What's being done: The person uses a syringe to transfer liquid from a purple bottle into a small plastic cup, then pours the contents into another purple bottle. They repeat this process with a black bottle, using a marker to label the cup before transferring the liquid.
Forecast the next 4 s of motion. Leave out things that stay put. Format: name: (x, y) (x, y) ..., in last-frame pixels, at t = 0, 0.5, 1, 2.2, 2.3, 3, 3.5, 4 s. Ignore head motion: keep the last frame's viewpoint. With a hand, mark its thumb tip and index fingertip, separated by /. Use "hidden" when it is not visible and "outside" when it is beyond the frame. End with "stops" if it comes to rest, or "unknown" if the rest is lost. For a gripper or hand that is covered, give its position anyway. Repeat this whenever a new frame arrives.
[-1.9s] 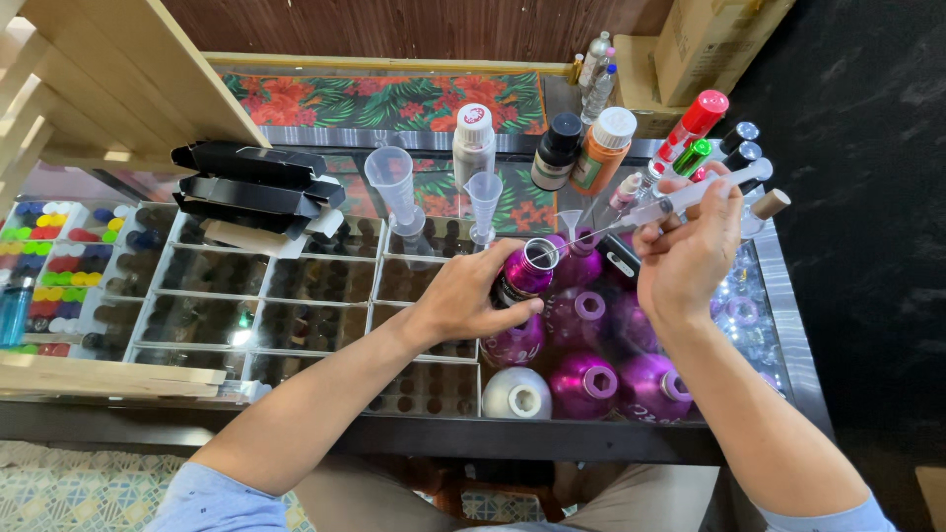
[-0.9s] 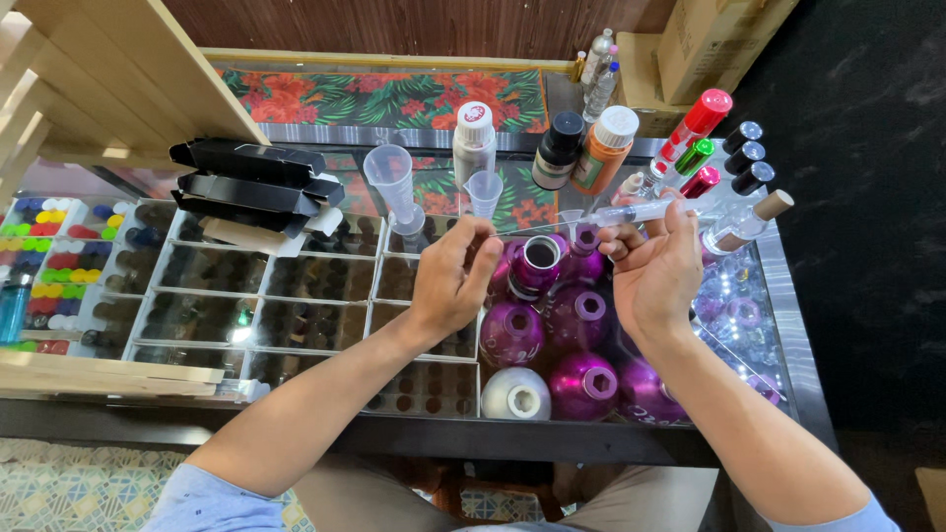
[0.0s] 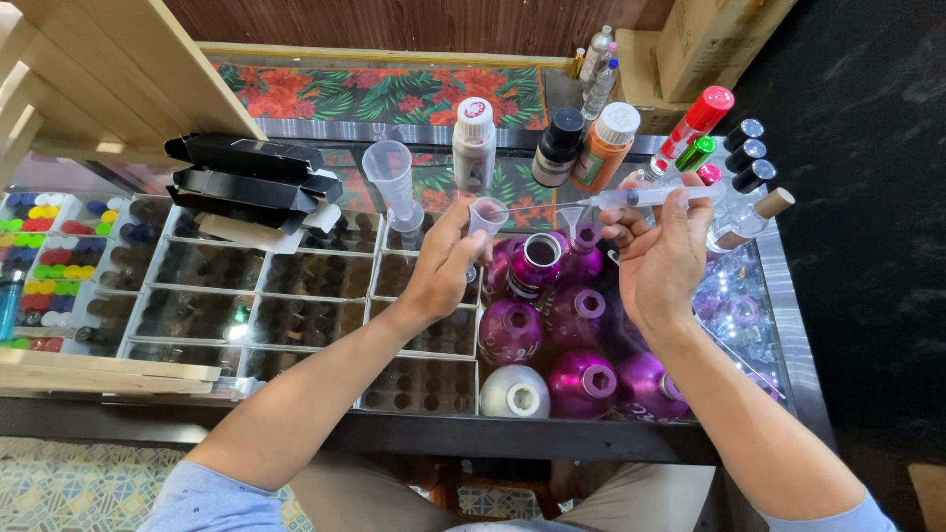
small clear plastic measuring cup: (483, 231) (480, 251) (480, 254) (479, 253) (480, 250) (481, 248) (484, 245) (486, 240)
right hand: (686, 192)/(683, 178) (675, 190)/(704, 170) (675, 188)/(722, 170) stops

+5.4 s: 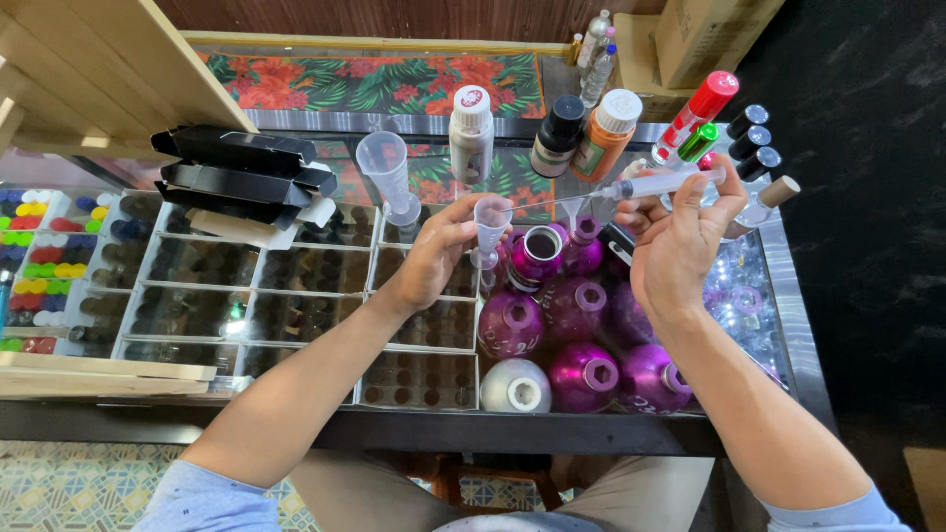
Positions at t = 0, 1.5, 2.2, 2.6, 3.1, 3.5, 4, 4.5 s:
clear plastic syringe with needle: (656, 183) (656, 183) (657, 183) (658, 181) (667, 180) (669, 180) (674, 180) (682, 175)
small clear plastic measuring cup: (491, 228) (492, 226) (493, 226) (492, 226) (501, 228) (501, 232) (495, 209) (488, 196)
left hand: (472, 224)/(506, 196) (473, 223)/(507, 195) (475, 223)/(509, 197) (474, 222)/(508, 196) (485, 230)/(515, 202) (509, 250)/(516, 217) (507, 238)/(487, 222) (516, 246)/(512, 235)
right hand: (707, 178)/(722, 159) (709, 177)/(718, 158) (711, 177)/(717, 158) (713, 177)/(719, 158) (719, 173)/(720, 156) (717, 168)/(719, 147) (725, 167)/(727, 143) (736, 164)/(726, 142)

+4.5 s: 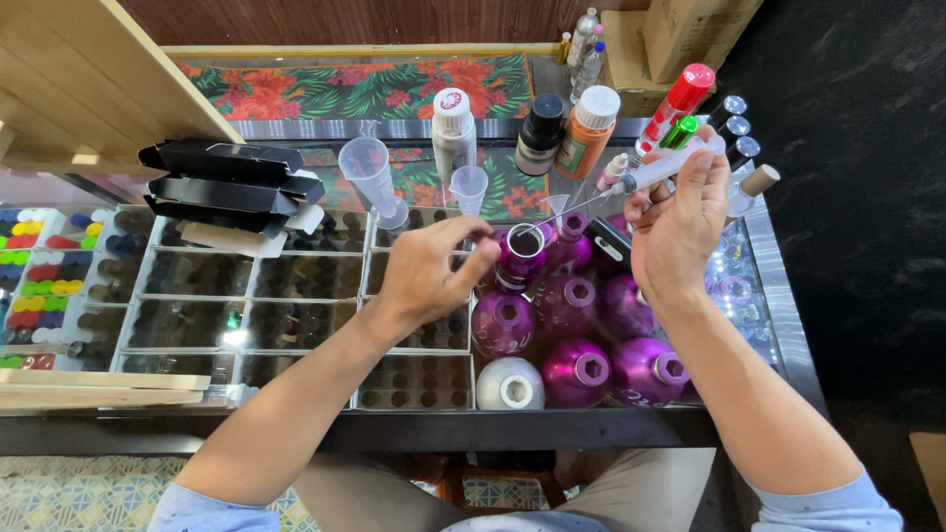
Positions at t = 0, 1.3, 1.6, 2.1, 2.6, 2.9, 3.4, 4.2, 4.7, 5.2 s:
clear plastic syringe with needle: (661, 168) (594, 214) (597, 215) (604, 217) (609, 219) (611, 219) (612, 216) (658, 191) (656, 186) (659, 179)
small purple metal bottle with black label: (519, 256) (509, 272) (514, 271) (517, 276) (517, 279) (518, 279) (518, 278) (509, 270) (512, 263) (514, 263)
left hand: (499, 245)/(495, 235) (513, 296)/(519, 248) (516, 298)/(520, 251) (519, 303)/(526, 257) (520, 305)/(524, 260) (521, 306)/(523, 260) (521, 305)/(525, 259) (515, 300)/(520, 244) (526, 292)/(522, 225) (469, 220)/(448, 221)
right hand: (711, 155)/(702, 134) (646, 187)/(600, 173) (644, 187)/(600, 191) (654, 186)/(603, 199) (667, 183)/(606, 206) (674, 183)/(608, 209) (677, 182)/(604, 206) (706, 177)/(677, 151) stops

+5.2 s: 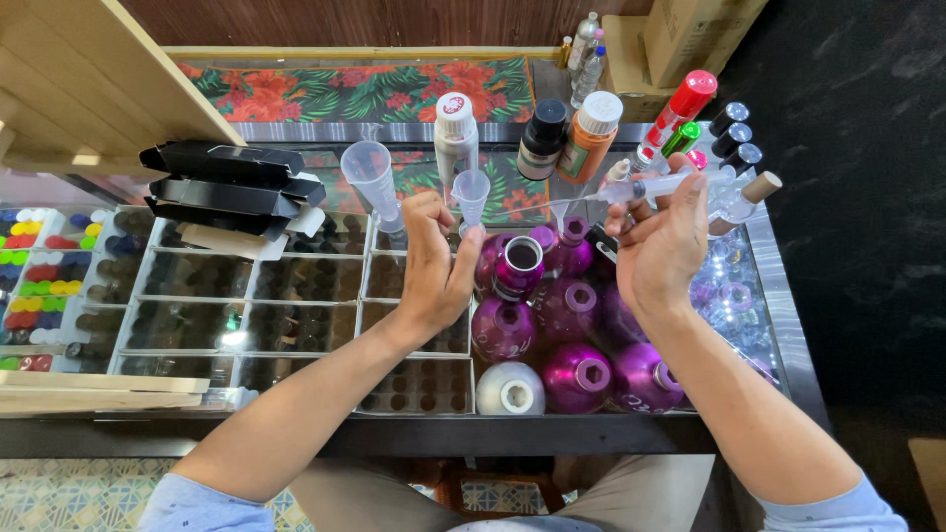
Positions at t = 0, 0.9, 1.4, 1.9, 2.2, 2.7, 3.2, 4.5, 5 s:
clear plastic syringe with needle: (662, 185) (622, 184) (622, 185) (626, 186) (629, 185) stops
small clear plastic measuring cup: (470, 199) (466, 230) (467, 231) (467, 228) (467, 226) (468, 220) stops
left hand: (472, 225)/(451, 225) (459, 225)/(488, 222) (458, 221)/(488, 228) (458, 224)/(484, 215) (460, 226)/(482, 206) (459, 219)/(478, 191) (453, 219)/(478, 189) (449, 213)/(483, 201) (448, 212)/(484, 201)
right hand: (708, 179)/(675, 162) (655, 173)/(700, 147) (663, 178)/(692, 152) (669, 177)/(691, 151) (676, 177)/(695, 154) (683, 178)/(695, 156) stops

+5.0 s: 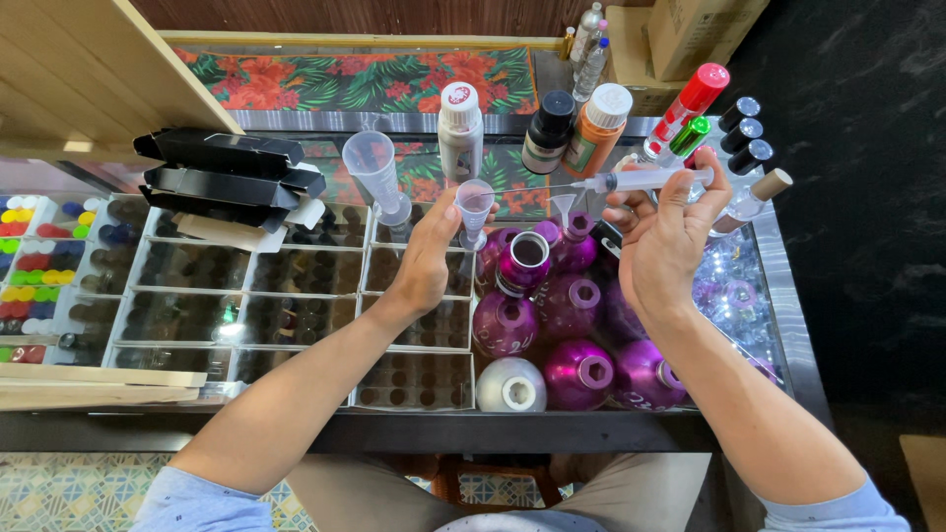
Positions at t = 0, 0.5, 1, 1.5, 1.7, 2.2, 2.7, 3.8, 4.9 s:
left hand: (453, 205)/(489, 194) (452, 205)/(489, 195) (451, 203)/(488, 196) (451, 201)/(488, 195) (451, 201)/(488, 195) (450, 201)/(489, 197) (451, 201)/(488, 195) (484, 238)/(465, 226) (527, 291)/(523, 237)
right hand: (695, 175)/(705, 154) (694, 175)/(704, 155) (694, 175)/(703, 154) (693, 176)/(701, 153) (696, 175)/(702, 155) (695, 173)/(702, 153) (696, 173)/(702, 151) (687, 172)/(679, 153) (715, 165)/(706, 140)

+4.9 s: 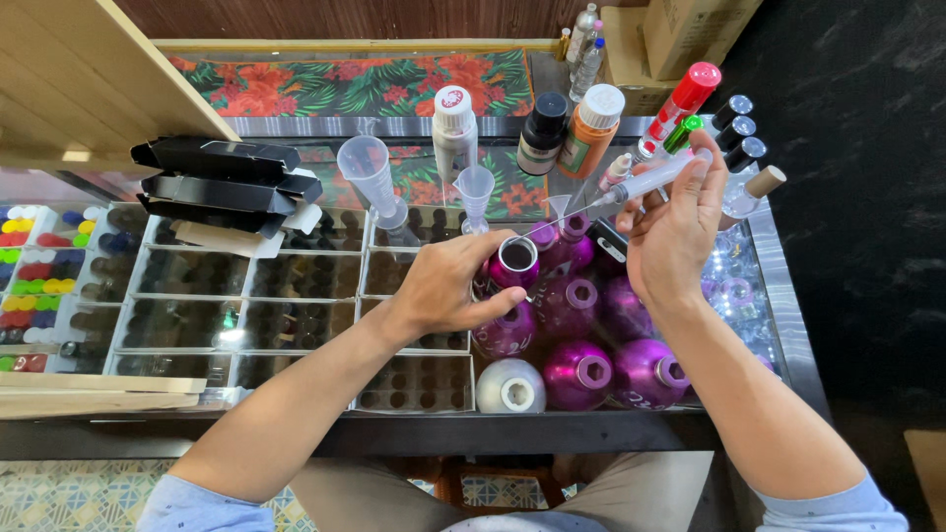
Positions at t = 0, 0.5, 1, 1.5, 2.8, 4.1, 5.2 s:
purple bottle cap: (542, 233) (542, 233) (542, 233) (542, 233) hidden (518, 253) (520, 255)
left hand: (523, 292)/(518, 238) (511, 297)/(507, 253) (511, 294)/(503, 254) (510, 296)/(509, 248) (521, 296)/(522, 238) stops
right hand: (708, 163)/(699, 138) (707, 164)/(702, 136) (704, 165)/(695, 139) (714, 163)/(693, 137) (538, 259)/(525, 227) (526, 270)/(528, 251) (513, 274)/(525, 255)

